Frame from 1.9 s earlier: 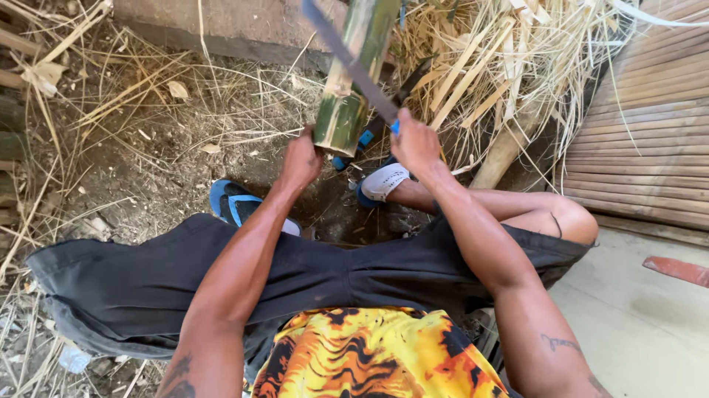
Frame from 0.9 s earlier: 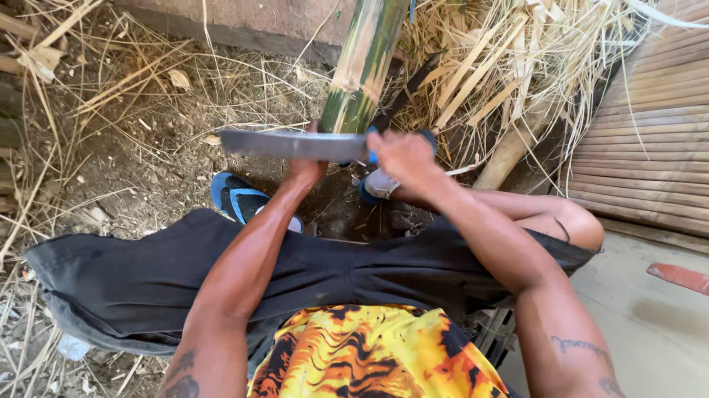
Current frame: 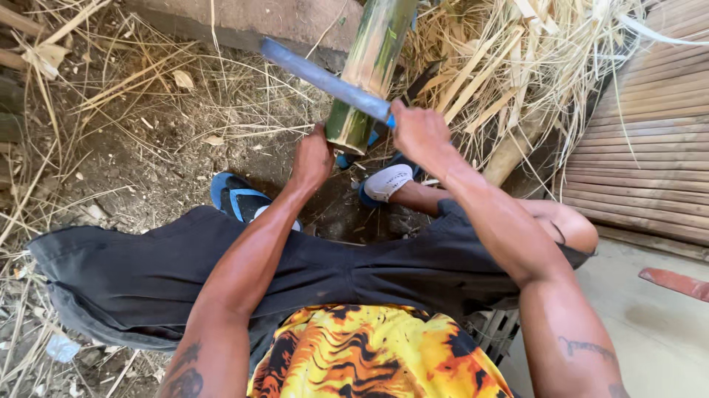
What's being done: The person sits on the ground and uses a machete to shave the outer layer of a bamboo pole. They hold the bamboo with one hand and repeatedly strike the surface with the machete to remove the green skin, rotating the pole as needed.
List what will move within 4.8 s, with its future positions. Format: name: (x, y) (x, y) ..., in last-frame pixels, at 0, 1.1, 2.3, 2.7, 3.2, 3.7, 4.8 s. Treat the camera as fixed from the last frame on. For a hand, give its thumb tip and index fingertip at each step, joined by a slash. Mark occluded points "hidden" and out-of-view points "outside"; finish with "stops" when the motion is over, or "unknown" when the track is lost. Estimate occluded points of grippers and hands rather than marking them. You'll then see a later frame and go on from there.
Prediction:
green bamboo pole: (372, 57) (350, 14) outside (262, 33) (232, 81) (215, 116) (216, 114)
machete with blue handle and grey blade: (341, 88) (367, 30) outside outside (254, 33) (258, 47) (215, 59)
left hand: (324, 143)/(323, 129) (365, 88)/(321, 27) (292, 60)/(249, 2) (243, 172)/(189, 105) (231, 164)/(195, 120) (222, 203)/(163, 170) (227, 202)/(168, 180)
right hand: (404, 127)/(402, 120) (395, 98)/(406, 87) (365, 76)/(382, 64) (359, 66)/(371, 39) (311, 83)/(319, 52) (299, 89)/(311, 67) (268, 92)/(294, 83)

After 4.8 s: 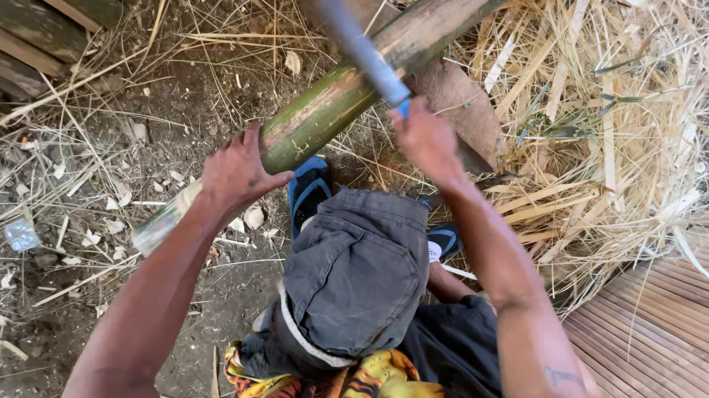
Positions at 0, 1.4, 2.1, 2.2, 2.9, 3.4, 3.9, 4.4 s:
green bamboo pole: (335, 99) (345, 76) (338, 88) (333, 85) (336, 87) (333, 94) (350, 95) (351, 98)
machete with blue handle and grey blade: (369, 57) (302, 112) (380, 45) (344, 50) (380, 43) (470, 35) (391, 58) (407, 46)
left hand: (294, 179)/(251, 126) (294, 163)/(252, 118) (288, 160)/(256, 123) (287, 160)/(254, 125) (288, 154)/(260, 119) (290, 160)/(260, 123) (296, 178)/(266, 123) (299, 179)/(271, 121)
right hand: (394, 113)/(415, 117) (359, 135)/(385, 131) (389, 93)/(406, 103) (367, 113)/(389, 116) (386, 90)/(409, 93) (457, 76)/(466, 84) (405, 123)/(422, 118) (434, 107)/(442, 104)

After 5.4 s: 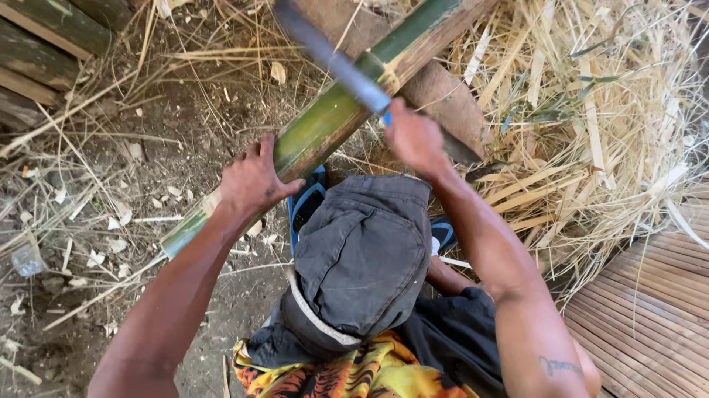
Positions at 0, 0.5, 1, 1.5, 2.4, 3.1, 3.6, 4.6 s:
green bamboo pole: (335, 111) (351, 96) (350, 99) (349, 106) (337, 108) (334, 108) (351, 95) (351, 95)
machete with blue handle and grey blade: (341, 69) (319, 123) (314, 127) (432, 50) (379, 59) (346, 78) (320, 112) (428, 43)
right hand: (394, 126)/(400, 113) (387, 145)/(384, 131) (388, 145)/(387, 126) (448, 97)/(454, 90) (401, 122)/(409, 104) (393, 141)/(403, 114) (389, 134)/(391, 126) (443, 95)/(441, 100)

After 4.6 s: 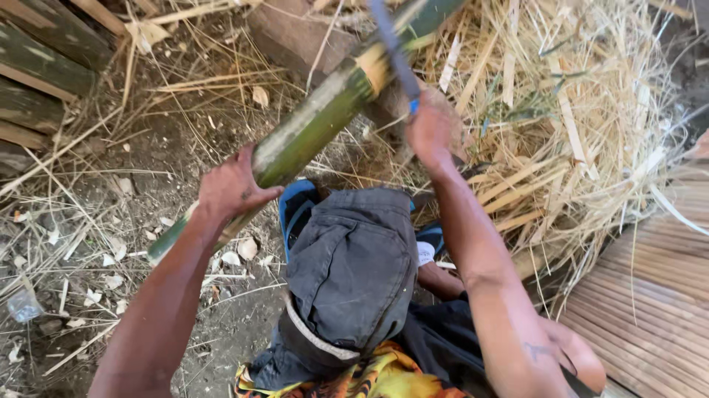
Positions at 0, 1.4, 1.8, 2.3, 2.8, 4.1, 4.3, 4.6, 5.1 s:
green bamboo pole: (327, 111) (338, 115) (339, 117) (336, 117) (341, 119) (326, 118) (322, 124) (319, 126) (322, 119)
machete with blue handle and grey blade: (395, 55) (382, 61) (374, 74) (394, 65) (399, 65) (292, 142) (366, 78) (344, 86) (299, 140)
left hand: (284, 191)/(247, 153) (290, 204)/(265, 150) (288, 201)/(266, 151) (286, 199)/(266, 149) (292, 204)/(270, 153) (289, 196)/(247, 148) (289, 194)/(248, 143) stops
right hand: (416, 103)/(415, 107) (412, 113)/(416, 105) (406, 130)/(409, 123) (426, 117)/(429, 108) (427, 111)/(433, 99) (369, 158)/(367, 145) (400, 124)/(403, 114) (397, 134)/(401, 118) (392, 126)/(395, 117)

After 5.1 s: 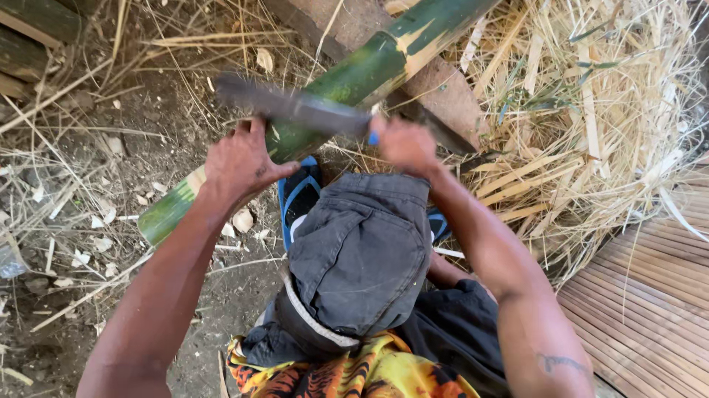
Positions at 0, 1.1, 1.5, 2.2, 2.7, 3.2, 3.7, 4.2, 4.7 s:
machete with blue handle and grey blade: (308, 111) (367, 56) (463, 56) (341, 59) (304, 115) (307, 115) (430, 49) (393, 52) (401, 50)
right hand: (410, 105)/(414, 96) (418, 118)/(427, 100) (444, 117)/(457, 111) (383, 127)/(393, 113) (386, 151)/(380, 137) (390, 134)/(394, 128) (444, 96)/(447, 83) (418, 111)/(423, 100) (429, 117)/(433, 106)

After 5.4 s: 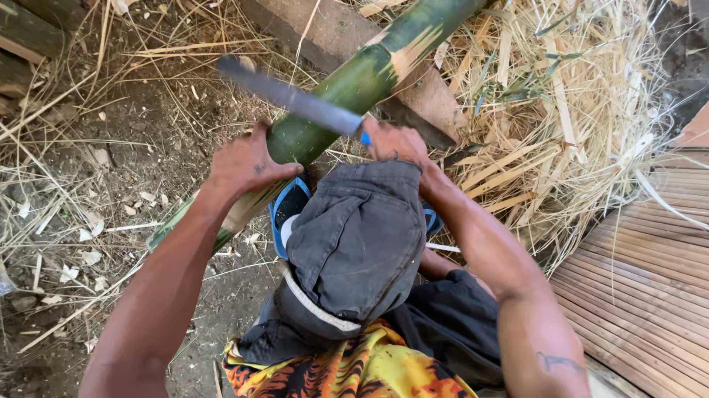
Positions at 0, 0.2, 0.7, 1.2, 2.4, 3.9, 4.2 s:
green bamboo pole: (341, 94) (333, 102) (340, 105) (340, 104) (344, 96) (364, 92) (372, 68)
machete with blue handle and grey blade: (305, 105) (377, 53) (413, 44) (426, 65) (310, 115) (408, 58) (445, 58)
left hand: (300, 171)/(258, 121) (301, 172)/(262, 127) (304, 179)/(276, 126) (297, 181)/(271, 128) (301, 181)/(266, 125) (337, 147)/(308, 99) (418, 88)/(399, 25)
right hand: (372, 148)/(374, 129) (412, 102)/(415, 88) (443, 95)/(449, 80) (438, 117)/(448, 104) (387, 131)/(381, 119) (431, 129)/(443, 116) (445, 129)/(460, 118)

